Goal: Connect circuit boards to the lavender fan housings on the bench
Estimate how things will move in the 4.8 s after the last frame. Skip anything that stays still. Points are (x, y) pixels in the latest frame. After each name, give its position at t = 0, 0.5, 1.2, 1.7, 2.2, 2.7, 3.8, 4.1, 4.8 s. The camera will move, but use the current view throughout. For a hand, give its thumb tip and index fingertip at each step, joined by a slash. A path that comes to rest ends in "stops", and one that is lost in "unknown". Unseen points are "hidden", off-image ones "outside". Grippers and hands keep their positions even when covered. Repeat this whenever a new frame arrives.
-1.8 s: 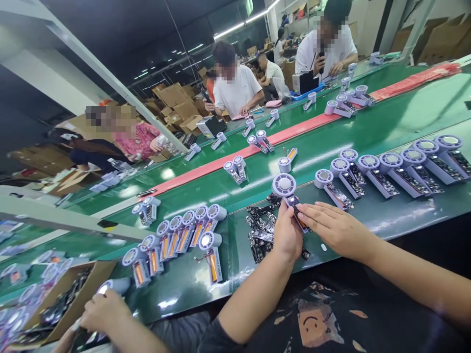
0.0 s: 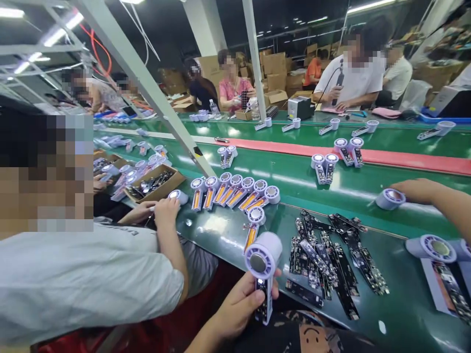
lavender fan housing with circuit board: (263, 274) (257, 262) (300, 244) (313, 234) (334, 203) (335, 206) stops
lavender fan housing with circuit board: (465, 259) (465, 259) (469, 268) outside (350, 203) (354, 212) (359, 215) stops
left hand: (262, 296)/(277, 277) (260, 282)/(266, 261) (304, 258)/(303, 234) (314, 242)/(315, 231) (345, 218)/(335, 202) (345, 223)/(338, 210) (342, 222)/(336, 210) (343, 223)/(337, 211) (346, 225)/(340, 212)

